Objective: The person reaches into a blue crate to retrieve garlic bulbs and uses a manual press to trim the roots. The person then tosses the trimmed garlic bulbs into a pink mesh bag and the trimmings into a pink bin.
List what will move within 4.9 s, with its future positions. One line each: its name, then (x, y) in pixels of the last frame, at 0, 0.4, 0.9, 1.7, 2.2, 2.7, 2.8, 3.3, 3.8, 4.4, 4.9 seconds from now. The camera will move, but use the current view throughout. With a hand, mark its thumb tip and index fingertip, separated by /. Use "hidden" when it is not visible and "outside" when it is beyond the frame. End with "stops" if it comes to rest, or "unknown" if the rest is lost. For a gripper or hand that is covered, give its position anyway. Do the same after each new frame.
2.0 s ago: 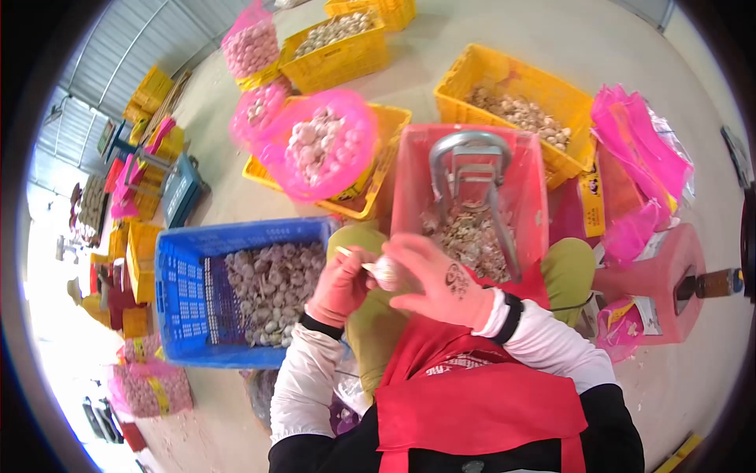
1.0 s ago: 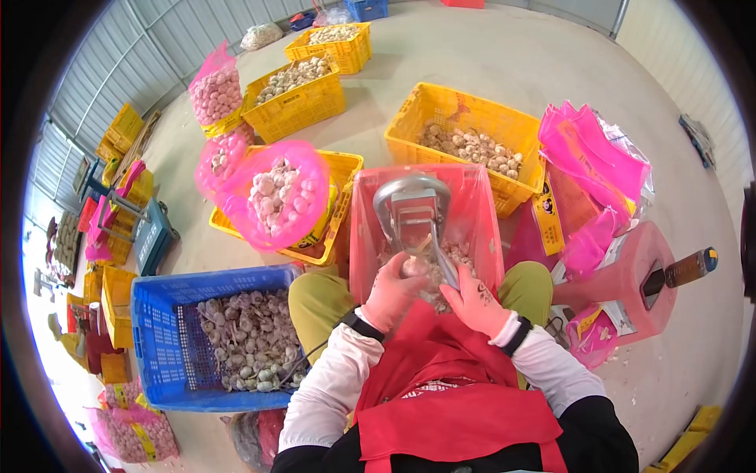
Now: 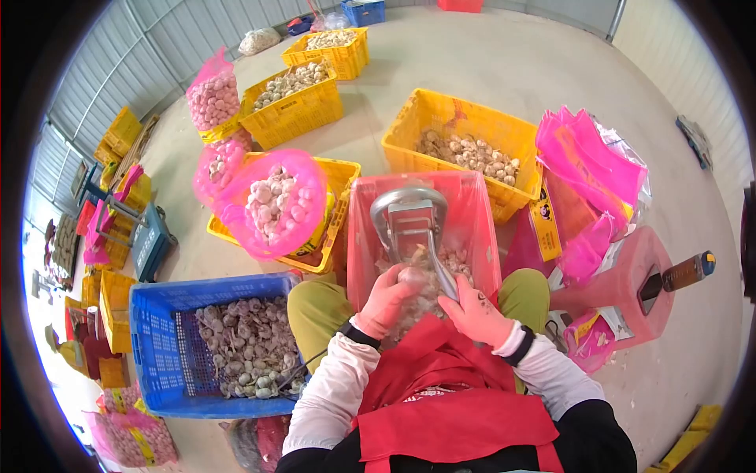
garlic bulb: (412, 279) (408, 298) (413, 299) (412, 272) (411, 269) (409, 278) (408, 277) (407, 273) (422, 301) (417, 311) (410, 304)
left hand: (418, 282)/(420, 269) (390, 286)/(413, 292) (416, 311)/(413, 281) (406, 272)/(416, 259) (407, 271)/(412, 259) (403, 277)/(411, 265) (403, 281)/(409, 267) (407, 276)/(412, 260) (416, 317)/(417, 275) (426, 319)/(427, 297) (416, 334)/(420, 325)
right hand: (443, 301)/(448, 276) (439, 298)/(447, 265) (422, 314)/(424, 280) (445, 305)/(451, 273) (445, 306)/(453, 278) (441, 294)/(447, 269) (439, 296)/(445, 270) (437, 291)/(442, 268) (433, 323)/(441, 288) (431, 314)/(426, 299) (418, 322)/(410, 304)

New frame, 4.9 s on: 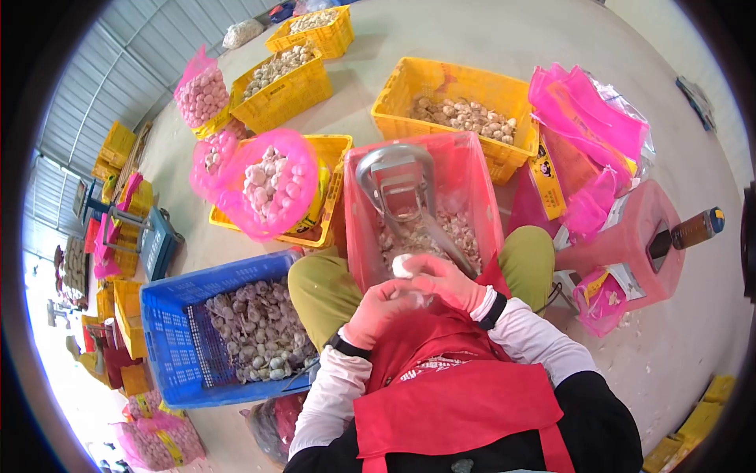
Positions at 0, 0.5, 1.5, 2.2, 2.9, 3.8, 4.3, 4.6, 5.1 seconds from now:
garlic bulb: (405, 266) (378, 263) hidden hidden hidden hidden hidden hidden hidden
garlic bulb: hidden hidden hidden (329, 281) hidden (408, 268) (407, 239) (405, 252) (411, 262)
left hand: (413, 296)/(417, 287) (382, 267)/(377, 242) (311, 343)/(295, 333) (324, 279)/(344, 278) (397, 269)/(398, 271) (399, 247)/(407, 255) (384, 217)/(400, 216) (392, 240)/(391, 220) (420, 284)/(405, 240)
right hand: (415, 284)/(406, 267) (403, 269)/(391, 258) (410, 300)/(407, 286) (348, 285)/(333, 261) (399, 277)/(396, 252) (439, 261)/(438, 240) (438, 260)/(440, 236) (437, 248)/(443, 217) (417, 260)/(415, 242)

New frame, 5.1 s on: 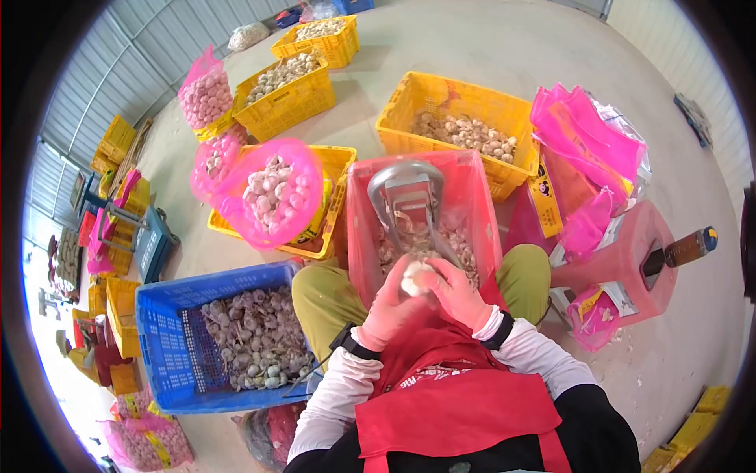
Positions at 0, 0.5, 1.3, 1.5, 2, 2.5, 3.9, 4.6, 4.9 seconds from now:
garlic bulb: (417, 279) (417, 273) (404, 279) (406, 278) (409, 255) (409, 250) (414, 280) (399, 277) (382, 282)
left hand: (425, 300)/(411, 258) (426, 293)/(407, 249) (405, 296)/(403, 259) (402, 296)/(408, 258) (416, 266)/(414, 241) (415, 252)/(418, 243) (407, 294)/(409, 284) (393, 283)/(400, 267) (369, 281)/(385, 273)
right hand: (423, 278)/(421, 259) (425, 271)/(426, 256) (419, 286)/(414, 275) (451, 251)/(452, 234) (443, 278)/(448, 255) (445, 281)/(451, 257) (421, 290)/(419, 261) (409, 295)/(410, 286) (414, 299)/(416, 293)

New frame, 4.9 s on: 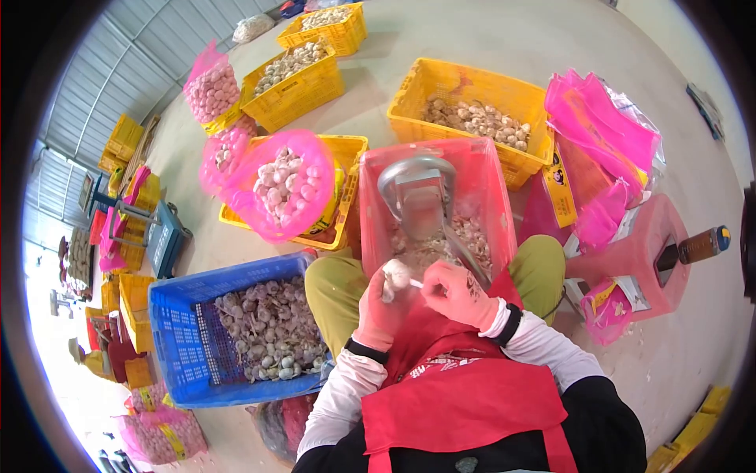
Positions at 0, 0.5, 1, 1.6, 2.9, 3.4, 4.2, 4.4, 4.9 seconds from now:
garlic bulb: (396, 276) (394, 274) (369, 265) hidden hidden hidden hidden hidden hidden
garlic bulb: hidden hidden hidden hidden hidden hidden (302, 319) (284, 299) (402, 301)
garlic bulb: hidden hidden hidden hidden hidden hidden hidden (290, 324) (386, 339)
left hand: (382, 275)/(398, 266) (386, 278)/(394, 268) (351, 269)/(368, 258) (243, 237)/(252, 235) (273, 338)/(278, 343) (261, 330)/(266, 330) (301, 314)/(294, 312) (282, 304)/(284, 293) (406, 318)/(413, 291)
right hand: (428, 294)/(430, 288) (403, 290)/(397, 284) (389, 286)/(380, 258) (414, 293)/(411, 290) (424, 313)/(423, 310) (427, 313)/(427, 310) (438, 308)/(432, 301) (400, 299)/(390, 281) (391, 275)/(393, 274)

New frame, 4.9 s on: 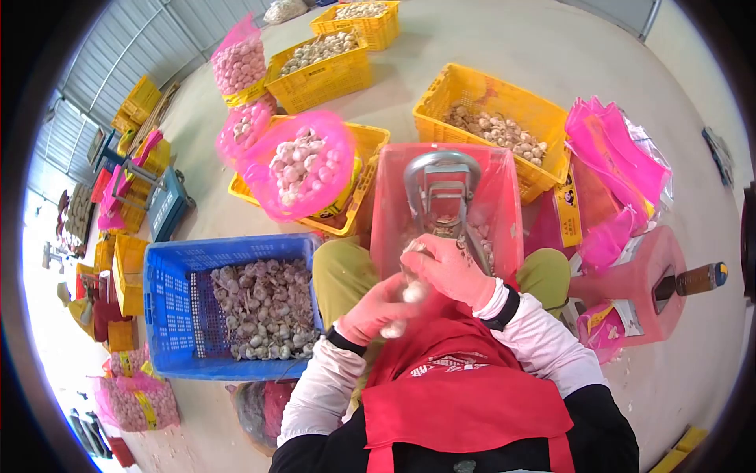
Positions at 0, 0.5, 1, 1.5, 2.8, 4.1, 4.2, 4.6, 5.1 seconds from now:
garlic bulb: (415, 290) (430, 303) (446, 261) (436, 254) (440, 243) (441, 233) (440, 234) (440, 251) (442, 280)
garlic bulb: (393, 326) (419, 327) (433, 287) hidden hidden (434, 269) (433, 270) (424, 288) (423, 326)
left hand: (418, 306)/(426, 281) (428, 284)/(440, 295) (455, 256)/(457, 259) (452, 261)/(445, 239) (451, 250)/(444, 232) (457, 241)/(452, 236) (456, 243)/(450, 238) (449, 265)/(449, 246) (434, 289)/(448, 264)
right hand: (409, 260)/(409, 261) (474, 241)/(483, 214) (478, 270)/(475, 254) (463, 260)/(472, 235) (474, 272)/(481, 248) (471, 270)/(481, 248) (470, 270)/(478, 248) (466, 273)/(475, 237) (450, 295)/(441, 258)

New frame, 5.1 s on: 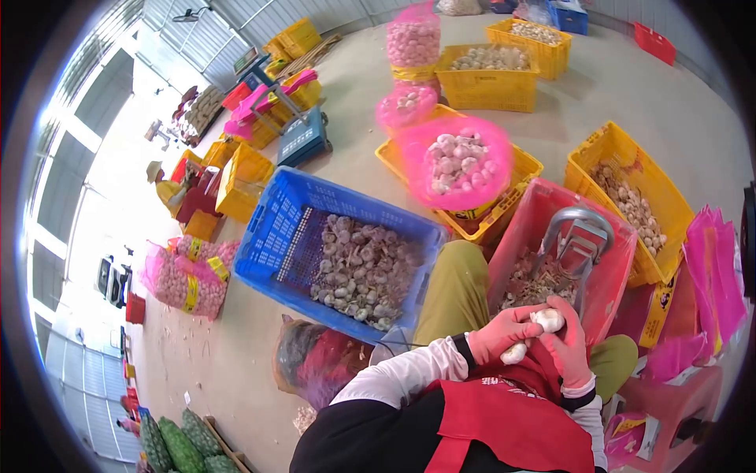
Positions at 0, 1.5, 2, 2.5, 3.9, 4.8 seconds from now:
garlic bulb: (547, 320) (497, 252) (472, 172) hidden hidden hidden
garlic bulb: (513, 351) (485, 293) (468, 202) (521, 302) (533, 325) (667, 293)
left hand: (541, 324)/(556, 309) (498, 262)/(497, 240) (453, 161)/(478, 170) (499, 231)/(518, 240) (533, 345)/(542, 308) (356, 272)/(358, 269)
right hand: (546, 335)/(554, 302) (544, 329)/(543, 315) (527, 334)/(527, 322) (527, 309)/(535, 283) (556, 320)/(536, 305) (666, 308)/(657, 301)

